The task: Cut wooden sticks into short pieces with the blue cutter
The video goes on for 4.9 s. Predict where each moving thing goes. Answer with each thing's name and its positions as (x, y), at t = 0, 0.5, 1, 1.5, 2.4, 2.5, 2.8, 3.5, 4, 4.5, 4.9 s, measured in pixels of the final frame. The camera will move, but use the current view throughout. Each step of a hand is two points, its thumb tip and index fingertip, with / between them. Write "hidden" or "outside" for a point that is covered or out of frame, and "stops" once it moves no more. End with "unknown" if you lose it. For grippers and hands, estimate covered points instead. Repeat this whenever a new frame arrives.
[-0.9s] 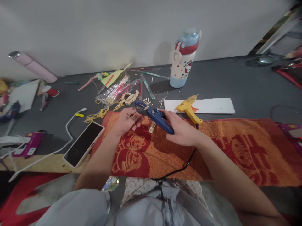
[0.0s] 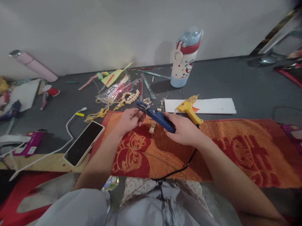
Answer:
left hand: (147, 112)/(143, 119) (144, 110)/(141, 120) (143, 111)/(139, 121) (142, 111)/(141, 120) (144, 113)/(143, 112) (144, 113)/(143, 113) (144, 114)/(142, 114) (141, 113)/(143, 115) (139, 118)/(144, 120) (139, 119)/(147, 121) (138, 119)/(144, 121)
right hand: (167, 130)/(161, 115) (167, 131)/(162, 120) (167, 131)/(161, 120) (166, 129)/(161, 118) (168, 135)/(158, 117) (168, 135)/(158, 116) (168, 135)/(158, 115) (167, 132)/(163, 110) (167, 134)/(162, 110) (168, 130)/(163, 110) (168, 130)/(164, 122)

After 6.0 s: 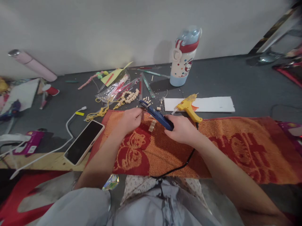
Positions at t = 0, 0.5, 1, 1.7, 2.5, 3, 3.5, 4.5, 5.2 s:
blue cutter: (157, 115) (158, 116) (157, 116) (155, 114) (157, 116) (157, 113) (162, 110) (164, 105) (163, 107)
thin wooden stick: (141, 110) (141, 110) (141, 111) (139, 111) (139, 112) (142, 110) (139, 108) (152, 109) (151, 132)
left hand: (139, 114)/(139, 120) (140, 114)/(139, 120) (138, 115)/(139, 120) (140, 112)/(141, 119) (138, 114)/(139, 120) (141, 111)/(140, 118) (138, 110)/(139, 113) (153, 109)/(150, 109) (151, 135)/(149, 134)
right hand: (166, 129)/(163, 124) (168, 129)/(163, 123) (167, 129)/(163, 124) (165, 129)/(161, 112) (167, 129)/(164, 126) (166, 126)/(163, 122) (168, 123)/(166, 119) (169, 119)/(170, 118) (169, 121)/(169, 117)

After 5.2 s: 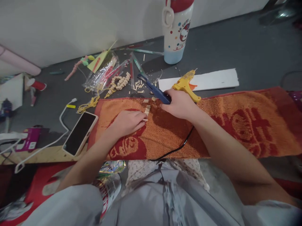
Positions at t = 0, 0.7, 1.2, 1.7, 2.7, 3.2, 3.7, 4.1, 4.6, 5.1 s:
blue cutter: (155, 90) (154, 92) (154, 94) (154, 95) stops
thin wooden stick: (144, 119) (141, 117) (140, 114) (141, 114) (142, 117) (141, 117) (141, 117) (136, 115) (143, 120) (144, 122)
left hand: (144, 121)/(143, 120) (148, 121)/(139, 118) (149, 120)/(139, 117) (147, 118)/(140, 116) (142, 120)/(141, 118) (143, 119)/(141, 118) (143, 119)/(141, 118) (137, 119)/(138, 116) (140, 122)/(141, 121) (140, 123)/(143, 123)

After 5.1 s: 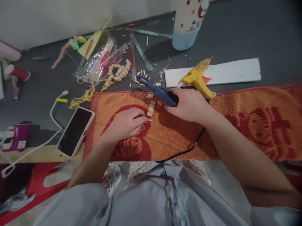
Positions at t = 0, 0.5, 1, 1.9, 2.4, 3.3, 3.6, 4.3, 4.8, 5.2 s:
thin wooden stick: (149, 120) (148, 119) (148, 117) (148, 117) (146, 108) (150, 107) stops
left hand: (143, 122)/(147, 121) (145, 121)/(146, 120) (144, 119)/(146, 119) (145, 118)/(146, 119) (145, 109)/(145, 109) (148, 107)/(148, 107) stops

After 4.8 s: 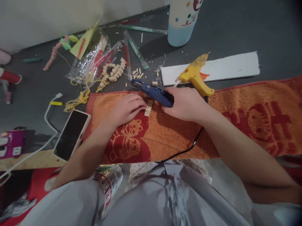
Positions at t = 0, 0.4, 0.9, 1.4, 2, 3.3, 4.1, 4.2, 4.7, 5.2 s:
blue cutter: (153, 92) (154, 92) (153, 92) (153, 93) (154, 93) (148, 91) (153, 86) (154, 85) (154, 88) (148, 92)
thin wooden stick: (147, 107) (147, 107) (147, 106) (147, 106) (147, 106) (122, 82) (123, 80) (123, 79) (122, 78) (122, 87)
left hand: (145, 108)/(147, 108) (145, 108)/(147, 107) (145, 108)/(147, 107) (145, 108)/(146, 107) (145, 108)/(147, 108) (129, 84)/(128, 84) (126, 83)/(123, 82) (125, 82)/(123, 83) (123, 81)/(110, 79) (128, 84)/(108, 83)
right hand: (164, 105)/(165, 99) (164, 105)/(165, 99) (165, 105)/(166, 99) (164, 105)/(166, 99) (164, 105)/(166, 99) (163, 110)/(155, 92) (164, 107)/(160, 88) (165, 106)/(162, 88) (166, 107)/(161, 89) (163, 112)/(155, 94)

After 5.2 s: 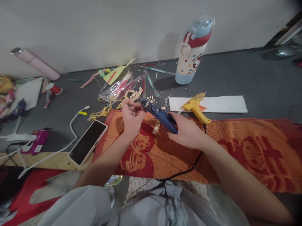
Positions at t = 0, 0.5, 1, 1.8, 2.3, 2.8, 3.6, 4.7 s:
left hand: (147, 108)/(133, 105) (149, 108)/(133, 108) (148, 108)/(132, 108) (146, 111)/(148, 118) (146, 115)/(145, 122) (147, 114)/(143, 123) (146, 114)/(146, 122) (150, 113)/(145, 122)
right hand: (170, 131)/(165, 117) (168, 130)/(166, 117) (167, 128)/(168, 117) (168, 127)/(168, 119) (168, 130)/(166, 121) (169, 129)/(167, 124) (172, 132)/(167, 110) (174, 132)/(167, 108)

